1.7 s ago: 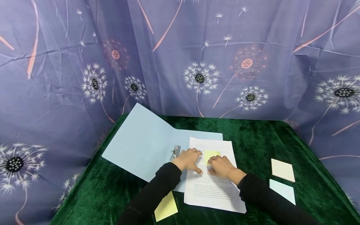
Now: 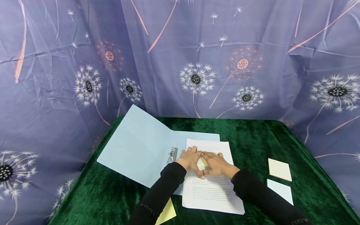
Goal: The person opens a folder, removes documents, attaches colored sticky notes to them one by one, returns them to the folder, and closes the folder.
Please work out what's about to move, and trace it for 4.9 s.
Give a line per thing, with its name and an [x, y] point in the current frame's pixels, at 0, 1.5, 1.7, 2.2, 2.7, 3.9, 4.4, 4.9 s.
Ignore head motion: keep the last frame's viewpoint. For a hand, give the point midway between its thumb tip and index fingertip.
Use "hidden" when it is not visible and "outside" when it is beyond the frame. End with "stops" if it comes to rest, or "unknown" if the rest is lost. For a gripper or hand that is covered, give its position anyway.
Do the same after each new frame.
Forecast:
left hand: [205, 165] [205, 165] [205, 165] [204, 165] [204, 165] [198, 175] stops
right hand: [203, 163] [215, 161] [209, 161] [209, 163] [218, 165] [219, 165] [236, 164] [275, 191]

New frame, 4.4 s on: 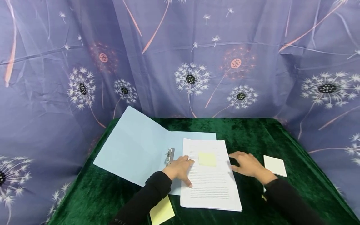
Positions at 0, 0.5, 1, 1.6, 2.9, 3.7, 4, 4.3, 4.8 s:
blue sticky note pad: [275, 186] [272, 188] [270, 187] [257, 175] [201, 171] [201, 172] [198, 170] [196, 169] [194, 172]
left hand: [195, 174] [195, 175] [195, 174] [195, 173] [201, 171] [201, 169] [195, 166] [193, 166] [192, 167]
right hand: [232, 162] [270, 187] [273, 187] [259, 175] [203, 175] [208, 164] [210, 164] [210, 166] [213, 164]

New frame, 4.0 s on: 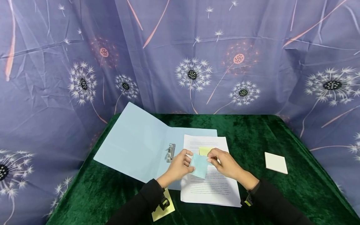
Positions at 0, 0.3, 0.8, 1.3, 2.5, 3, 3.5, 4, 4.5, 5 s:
blue sticky note pad: [199, 166] [197, 166] [195, 169] [196, 172] [191, 169] [190, 169] [188, 169] [184, 169] [162, 189] [130, 204]
blue sticky note: hidden [204, 162] [207, 162] [209, 162] [210, 159] [212, 158] [216, 154] [215, 158] [208, 163] [209, 162]
left hand: [196, 163] [194, 162] [193, 163] [193, 164] [188, 164] [186, 164] [184, 164] [179, 164] [159, 182] [125, 195]
right hand: [210, 160] [211, 162] [214, 161] [217, 160] [221, 159] [223, 158] [227, 157] [223, 157] [217, 164] [218, 163]

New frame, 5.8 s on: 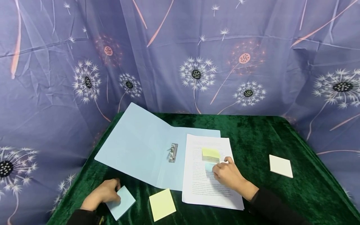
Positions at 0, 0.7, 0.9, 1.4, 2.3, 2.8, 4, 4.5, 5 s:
left hand: [120, 195] [127, 203] [143, 200] [186, 172] [196, 179] [196, 179] [203, 180] [204, 184] [203, 183]
right hand: [219, 172] [218, 173] [218, 173] [214, 179] [211, 178] [205, 175] [220, 176] [211, 172] [209, 183]

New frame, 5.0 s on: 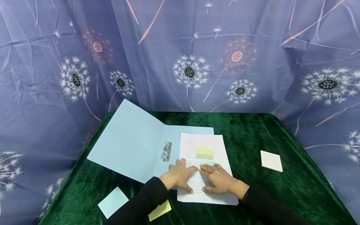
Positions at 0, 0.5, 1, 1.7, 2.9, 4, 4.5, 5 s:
left hand: [198, 181] [199, 183] [199, 184] [199, 184] [194, 181] [194, 195] [193, 191] [191, 190]
right hand: [203, 180] [205, 190] [205, 173] [215, 171] [231, 177] [230, 187] [229, 181] [231, 186]

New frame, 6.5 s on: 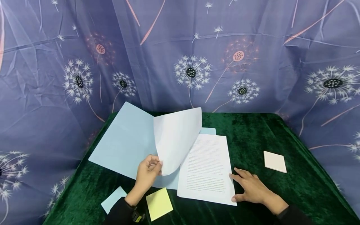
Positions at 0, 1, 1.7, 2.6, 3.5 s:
left hand: [163, 162] [149, 168] [184, 183] [190, 207] [188, 207]
right hand: [233, 189] [232, 188] [233, 188] [233, 185] [276, 161]

